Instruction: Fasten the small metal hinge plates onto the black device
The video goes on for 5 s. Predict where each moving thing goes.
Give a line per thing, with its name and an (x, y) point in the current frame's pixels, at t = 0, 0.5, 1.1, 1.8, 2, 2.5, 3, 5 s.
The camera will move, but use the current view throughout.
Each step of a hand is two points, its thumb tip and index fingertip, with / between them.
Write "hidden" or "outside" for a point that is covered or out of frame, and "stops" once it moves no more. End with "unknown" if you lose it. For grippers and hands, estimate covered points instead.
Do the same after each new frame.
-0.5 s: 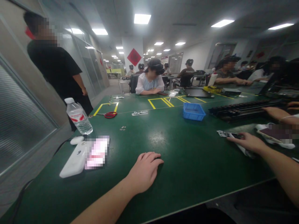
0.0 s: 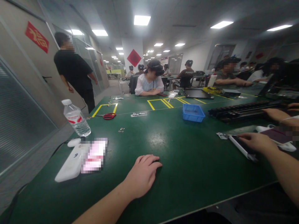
black device with white frame: (243, 148) (241, 149) (241, 149) (241, 149) (241, 149) (241, 149) hidden (238, 140)
left hand: (153, 171)/(163, 167) (153, 171)/(163, 167) (153, 171)/(163, 167) (151, 171)/(162, 167) (150, 171)/(162, 167) (148, 172)/(161, 167) (148, 172)/(161, 167) (153, 186)/(160, 176)
right hand: (239, 136)/(239, 137) (239, 135)/(239, 134) (223, 134)/(221, 135) (224, 133)/(219, 131) (222, 134)/(218, 132) (223, 134)/(219, 131) (219, 133)/(218, 129) (232, 140)/(235, 136)

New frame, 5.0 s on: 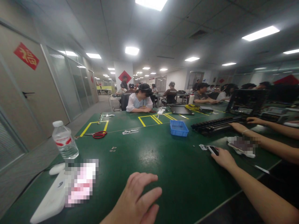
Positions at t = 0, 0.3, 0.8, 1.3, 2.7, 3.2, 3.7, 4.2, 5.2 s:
black device with white frame: (215, 152) (215, 149) (215, 148) (217, 149) hidden (221, 153) (223, 153) (220, 155) (150, 182)
left hand: (148, 208)/(155, 196) (148, 202)/(156, 188) (147, 201)/(155, 191) (147, 202)/(155, 192) (148, 201)/(155, 192) (148, 201)/(155, 191) (147, 201)/(155, 192) (147, 201)/(155, 191) (141, 188)/(144, 171)
right hand: (213, 152)/(215, 149) (214, 149)/(215, 145) (221, 150)/(217, 145) (224, 151)/(217, 147) unknown

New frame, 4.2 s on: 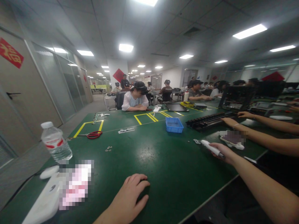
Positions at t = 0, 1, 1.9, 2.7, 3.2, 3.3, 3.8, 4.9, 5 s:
black device with white frame: (213, 149) (144, 179) (145, 185) stops
bunch of small metal hinge plates: (198, 142) (198, 142) (196, 141) (168, 142) (148, 143) (148, 151) (146, 146) (140, 155) (143, 156)
left hand: (144, 197)/(151, 188) (138, 186)/(140, 168) (141, 189)/(142, 173) (140, 189)/(142, 172) (143, 192)/(145, 176) (144, 194)/(146, 177) (144, 195)/(146, 178) (139, 156)/(139, 148) (144, 150)/(143, 142)
right hand: (209, 144)/(207, 146) (139, 181)/(138, 176) (198, 138)/(201, 137) (178, 140)/(180, 138) (147, 143)/(150, 140) (145, 142)/(149, 138) (145, 142)/(146, 142) (155, 139)/(151, 140) (153, 140)/(150, 142)

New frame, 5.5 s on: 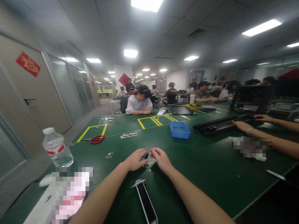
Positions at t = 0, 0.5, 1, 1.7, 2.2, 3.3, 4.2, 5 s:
bunch of small metal hinge plates: (147, 161) (147, 162) (145, 165) (140, 164) (122, 174) stops
left hand: (148, 161)/(150, 153) (151, 158)/(154, 153) (153, 171)/(153, 161) (145, 164)/(146, 166) (127, 172)/(128, 175) (112, 180)/(116, 174) (116, 178)/(118, 171) (118, 179)/(118, 179)
right hand: (152, 151)/(149, 152) (153, 151)/(150, 152) (154, 152)/(151, 151) (154, 154)/(151, 154) (149, 163)/(145, 163) (144, 172)/(142, 173) stops

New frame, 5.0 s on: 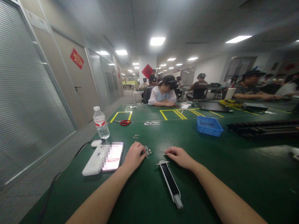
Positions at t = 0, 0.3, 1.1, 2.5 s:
left hand: (144, 154)/(145, 154) (145, 154)/(144, 155) (130, 146)/(133, 147) (146, 157)/(150, 148)

